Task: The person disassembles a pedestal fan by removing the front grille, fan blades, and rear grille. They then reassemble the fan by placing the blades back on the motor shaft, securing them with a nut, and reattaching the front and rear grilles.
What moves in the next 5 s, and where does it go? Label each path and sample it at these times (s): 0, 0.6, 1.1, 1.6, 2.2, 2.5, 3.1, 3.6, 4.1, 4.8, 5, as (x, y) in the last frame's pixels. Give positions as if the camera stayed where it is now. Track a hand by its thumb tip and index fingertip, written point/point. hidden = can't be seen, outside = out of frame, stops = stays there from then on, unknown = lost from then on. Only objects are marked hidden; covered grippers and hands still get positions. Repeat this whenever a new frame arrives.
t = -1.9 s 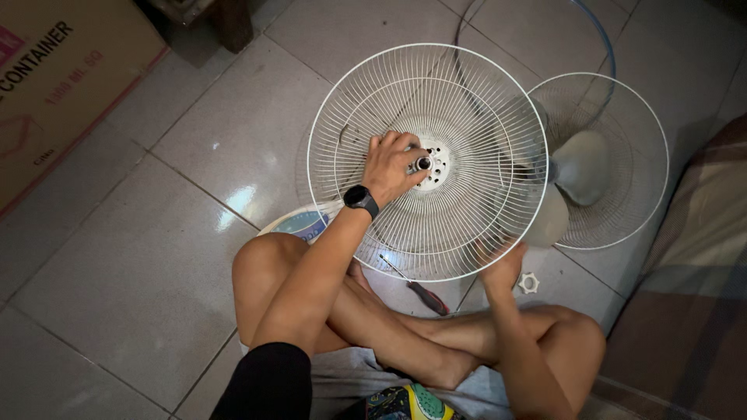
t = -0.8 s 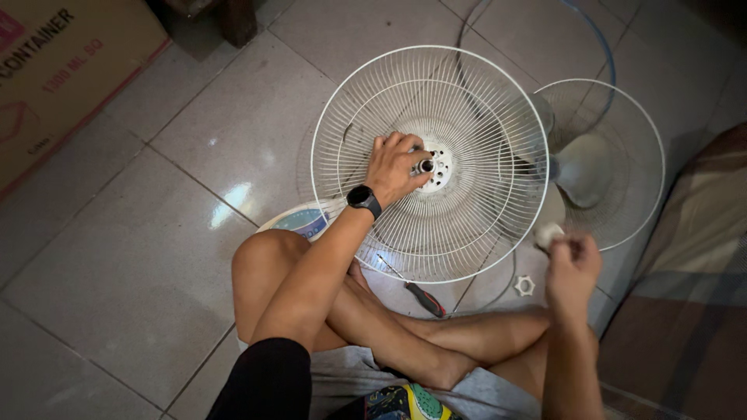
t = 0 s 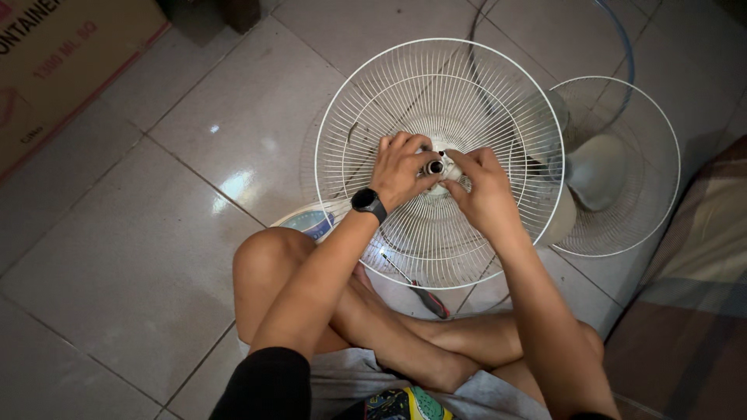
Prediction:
white wire rear fan grille: (439, 165) (438, 166) (438, 167) (441, 164) (444, 171) (438, 166) (442, 169) (446, 175) (445, 177) (447, 181) (448, 182)
white fan body with blue control panel: (313, 223) (313, 223) (313, 223) (313, 223) (313, 223) (313, 223) (313, 223) (313, 223) (313, 223) (304, 217) (302, 200)
round white blade cap: (453, 170) (439, 167) (439, 169) (554, 198) (493, 284) stops
white star-shaped lock nut: (530, 291) (530, 291) (530, 291) (530, 291) (523, 293) (521, 294) (521, 288) (584, 256) (453, 177) (440, 181) (439, 182)
left hand: (438, 179)/(436, 163) (435, 184)/(432, 162) (432, 186)/(431, 164) (441, 184)/(440, 165) (445, 187)/(445, 166) (438, 181)/(437, 162) (441, 181)/(439, 162) (445, 185)/(442, 166) (434, 189)/(437, 168) (430, 194)/(442, 159) (435, 205)/(444, 155)
right hand: (444, 187)/(450, 153) (444, 180)/(441, 159) (446, 178)/(440, 158) (557, 206)/(556, 210) (500, 285)/(523, 280) (519, 299)/(530, 281) (515, 298)/(526, 277) (565, 263)/(593, 241) (447, 196)/(461, 161) (437, 202)/(444, 170) (436, 204)/(441, 169)

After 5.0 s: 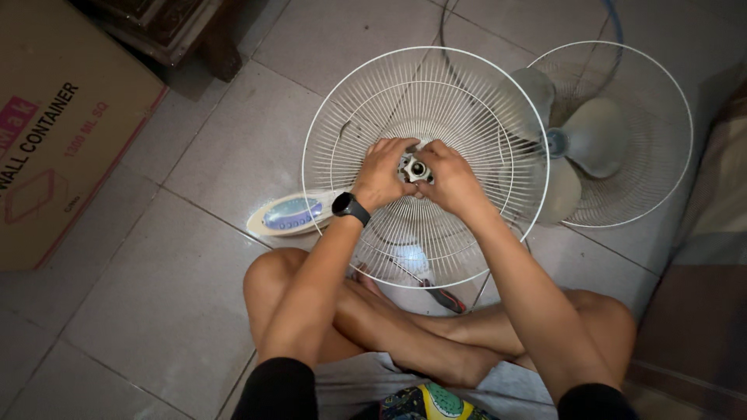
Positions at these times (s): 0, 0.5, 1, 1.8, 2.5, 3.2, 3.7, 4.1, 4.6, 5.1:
white fan body with blue control panel: (298, 213) (292, 217) (303, 219) (301, 217) (301, 211) (296, 199) stops
left hand: (418, 193)/(416, 143) (396, 180)/(383, 132) (305, 226)/(297, 204) (309, 175)/(305, 186) (320, 175)/(331, 164) stops
right hand: (418, 191)/(415, 156) (422, 187)/(413, 159) (426, 185)/(412, 159) (417, 178)/(413, 149) (421, 180)/(420, 146) (418, 182)/(421, 146) (422, 180)/(425, 146) (419, 179)/(430, 149) (404, 187)/(436, 160) (406, 172)/(435, 163)

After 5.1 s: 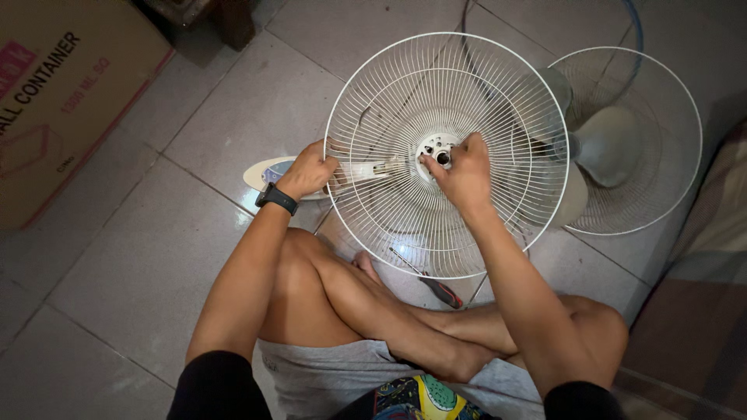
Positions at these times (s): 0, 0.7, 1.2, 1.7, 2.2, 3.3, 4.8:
white fan body with blue control panel: (300, 177) (299, 143) (297, 141) (299, 174) (305, 195) (299, 188) (314, 208)
left hand: (331, 158)/(341, 151) (330, 160)/(341, 153) (332, 159)/(339, 151) (335, 153)/(329, 162) (334, 149)/(330, 156) (409, 147)/(399, 88) (352, 162)/(349, 171)
right hand: (422, 162)/(451, 156) (425, 151)/(453, 148) (424, 176)/(447, 143) (424, 160)/(452, 148) (439, 175)/(445, 145) (440, 165)/(452, 134) (438, 171)/(450, 143)

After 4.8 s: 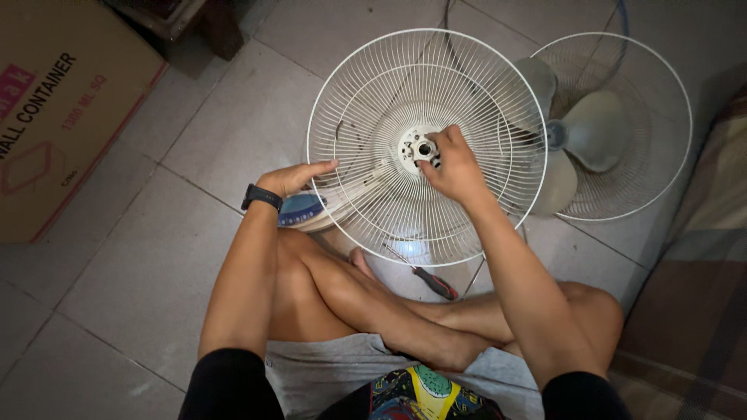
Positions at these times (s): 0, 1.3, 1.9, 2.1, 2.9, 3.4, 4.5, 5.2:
left hand: (335, 161)/(336, 171) (336, 179)/(340, 181) (334, 177)/(340, 179) (334, 179)/(340, 180) (337, 177)/(339, 182) stops
right hand: (420, 165)/(430, 136) (413, 144)/(439, 133) (423, 162)/(428, 132) (416, 158)/(433, 138) (419, 159)/(419, 131) (408, 150)/(421, 125) (430, 169)/(418, 139) (414, 160)/(426, 134)

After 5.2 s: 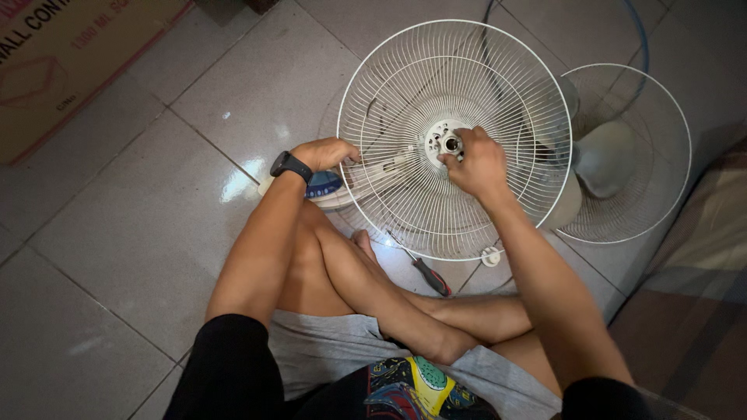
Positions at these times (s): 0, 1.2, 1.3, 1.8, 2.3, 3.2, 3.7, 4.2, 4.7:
grey three-blade fan propeller: (573, 154) (573, 154) (573, 154) (573, 154) (584, 161) (515, 144) (452, 151) (458, 146) (463, 140)
left hand: (358, 155)/(359, 160) (360, 159)/(359, 164) (360, 164)/(358, 168) (351, 161)/(359, 163) (367, 149)/(371, 135) (361, 126)/(346, 105) (337, 112)/(346, 121) (338, 114)/(348, 125) (338, 120)/(345, 128)
right hand: (442, 158)/(458, 134) (441, 149)/(464, 139) (453, 133)/(469, 139) (547, 152)/(552, 149) (582, 210)/(581, 214) (562, 222)/(561, 229) (499, 213)/(500, 219) (504, 209)/(503, 213) (509, 210)/(508, 215)

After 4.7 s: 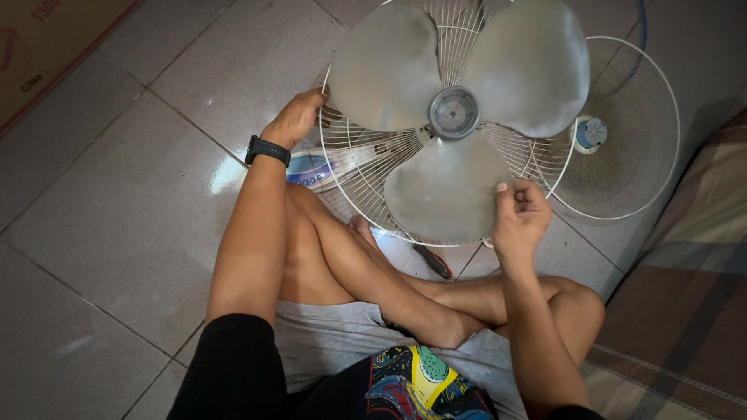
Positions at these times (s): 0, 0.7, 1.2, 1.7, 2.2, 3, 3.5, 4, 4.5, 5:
grey three-blade fan propeller: (453, 112) (450, 129) (481, 111) (494, 104) (465, 115) (456, 126) (449, 135) (450, 127) (447, 139) (463, 115)
left hand: (321, 96)/(328, 105) (326, 96)/(333, 103) (324, 96)/(332, 89) (327, 89)/(327, 99) (333, 100)/(335, 106) (331, 101)/(336, 102) (336, 102)/(344, 102) (332, 97)/(341, 106) (333, 98)/(344, 104) (336, 102)/(349, 92)
right hand: (501, 184)/(500, 189) (500, 195)/(498, 199) (522, 194)/(523, 194) (543, 174)/(539, 176) (527, 176)/(525, 177) (512, 187)/(515, 186) (442, 168)/(469, 121) (454, 159)/(464, 105) (446, 167)/(462, 120) (439, 131)/(476, 103)

